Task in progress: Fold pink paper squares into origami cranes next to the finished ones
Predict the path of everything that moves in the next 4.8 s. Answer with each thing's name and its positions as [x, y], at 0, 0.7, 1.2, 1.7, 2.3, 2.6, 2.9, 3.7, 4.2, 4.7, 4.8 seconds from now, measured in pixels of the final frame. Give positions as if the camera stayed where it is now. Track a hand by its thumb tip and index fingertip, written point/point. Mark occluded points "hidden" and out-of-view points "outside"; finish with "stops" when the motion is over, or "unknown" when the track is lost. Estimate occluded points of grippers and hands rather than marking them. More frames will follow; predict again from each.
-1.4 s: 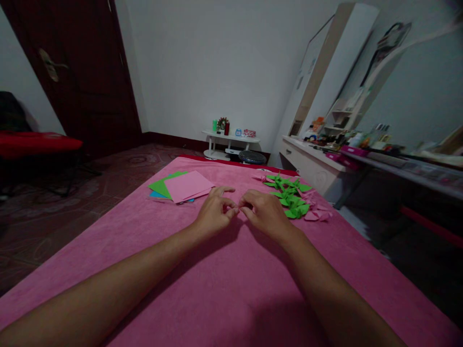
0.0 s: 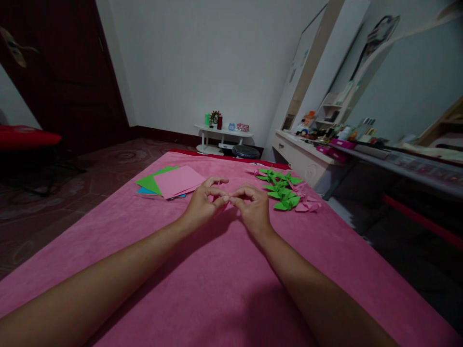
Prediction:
pink origami crane: [229, 200] [228, 196] [231, 201] [231, 205] [229, 208] [229, 209] [234, 199] [218, 194] [195, 203] [192, 198] [197, 200]
left hand: [229, 198]/[231, 203] [226, 191]/[226, 200] [225, 195]/[223, 192] [226, 203]/[215, 216] [219, 208]/[213, 211] [219, 208]/[212, 210] [221, 200]/[220, 201] [209, 183]/[212, 180] [203, 191]/[209, 191] stops
right hand: [233, 198]/[232, 201] [240, 186]/[239, 186] [242, 196]/[244, 196] [242, 200]/[244, 198] [240, 206]/[242, 203] [239, 207]/[241, 205] [245, 195]/[244, 190] [235, 204]/[231, 203] [187, 230]/[189, 231] [198, 219]/[199, 222] [211, 219]/[210, 221]

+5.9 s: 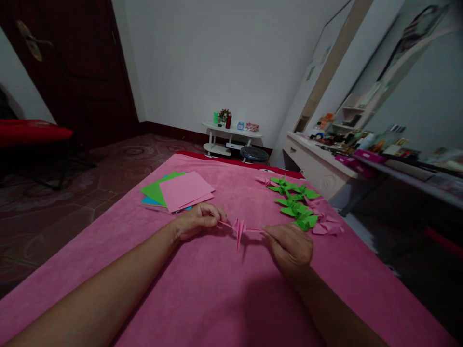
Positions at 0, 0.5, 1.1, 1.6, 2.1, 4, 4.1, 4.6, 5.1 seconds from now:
pink origami crane: [239, 229] [244, 226] [243, 231] [242, 233] [241, 232] [316, 243] [332, 248] [344, 248] [341, 245]
left hand: [218, 222]/[217, 222] [229, 216]/[223, 228] [231, 228]/[225, 234] [228, 230]/[222, 231] [223, 227]/[221, 230] [243, 234]/[235, 242] [244, 231]/[237, 240] [245, 231]/[239, 240] [244, 231]/[241, 240]
right hand: [266, 236]/[262, 232] [265, 224]/[268, 236] [261, 228]/[263, 237] [257, 233]/[262, 242] [259, 233]/[262, 241] [327, 238]/[329, 243] [349, 244]/[354, 254] [358, 247]/[366, 257] [357, 242]/[362, 250]

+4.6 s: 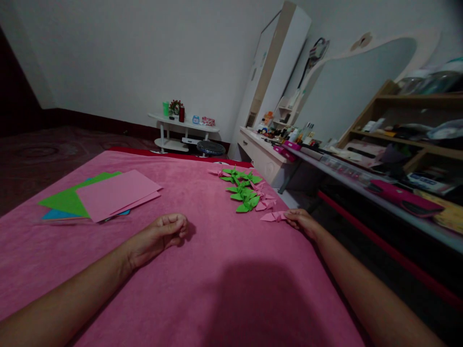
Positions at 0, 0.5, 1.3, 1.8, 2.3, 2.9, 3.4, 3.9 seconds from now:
pink origami crane: [276, 217] [275, 216] [215, 199] [203, 195] [208, 181] [222, 179] stops
left hand: [187, 222]/[182, 232] [187, 222]/[184, 231] [191, 194]/[202, 204] [195, 199]/[194, 206] [201, 189]/[201, 192] [216, 177]/[215, 178] [207, 178]/[208, 179] [207, 176]/[207, 178]
right hand: [284, 214]/[289, 220] [284, 210]/[288, 216] [231, 191]/[237, 196] [219, 193]/[223, 196] [218, 194]/[212, 204] [197, 226]/[195, 228] stops

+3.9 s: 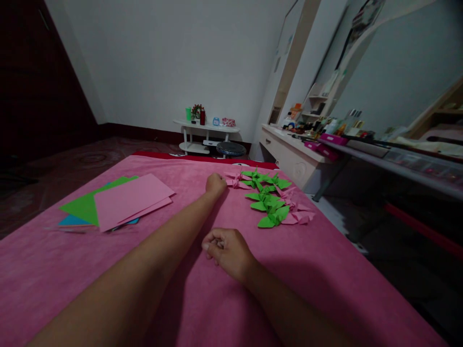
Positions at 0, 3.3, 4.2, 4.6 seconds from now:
green origami crane: [273, 218] [279, 238] [188, 306] [195, 306]
left hand: [223, 180]/[224, 182] [223, 285]/[226, 287] [206, 284]/[207, 291] [204, 288]/[208, 299]
right hand: [204, 246]/[202, 249] [287, 226]/[294, 228] [217, 252]/[226, 259] [231, 241]/[248, 259]

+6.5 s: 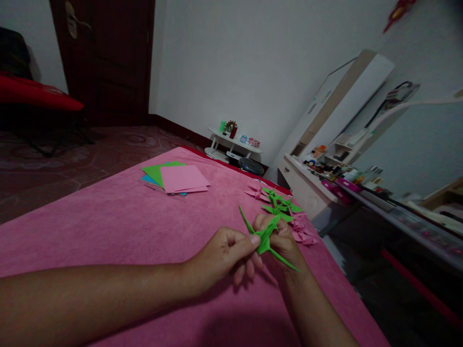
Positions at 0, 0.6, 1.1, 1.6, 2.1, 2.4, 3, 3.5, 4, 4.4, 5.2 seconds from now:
green origami crane: [263, 241] [276, 211] [279, 222] [279, 223] [283, 225] stops
pink paper square: [184, 177] [184, 177] [184, 177] [184, 177] [190, 177] [188, 177] [201, 180] [242, 225] [237, 223] [238, 223] [240, 216]
left hand: [259, 236]/[262, 270] [239, 220]/[242, 230] [242, 231]/[243, 244] [245, 239]/[245, 254] [195, 189]/[193, 174] [188, 187]/[186, 182] [197, 185]/[193, 186] [231, 245]/[241, 227] [224, 224]/[224, 227] [228, 226]/[219, 228] [220, 207]/[220, 209]
right hand: [263, 235]/[263, 235] [284, 214]/[286, 215] [292, 233]/[290, 236] [289, 233]/[291, 234] [246, 235]/[243, 232] [247, 234]/[244, 232] [246, 234]/[243, 232] [250, 234]/[241, 229] [248, 230]/[242, 232] [246, 229]/[246, 232] [257, 225]/[255, 225]

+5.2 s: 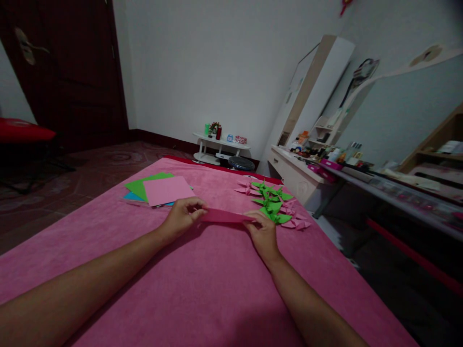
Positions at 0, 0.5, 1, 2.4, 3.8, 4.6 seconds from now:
pink paper square: [225, 216] [216, 231] [215, 224] [212, 208] [210, 208] [215, 209]
left hand: [206, 211]/[207, 212] [195, 243]/[203, 246] [201, 225]/[190, 230] [201, 208]/[198, 214] [197, 202]/[188, 213] [198, 205]/[196, 207]
right hand: [246, 221]/[243, 221] [232, 240]/[226, 237] [234, 227]/[236, 231] [231, 206]/[235, 203] [229, 207]/[236, 215] [237, 204]/[238, 207]

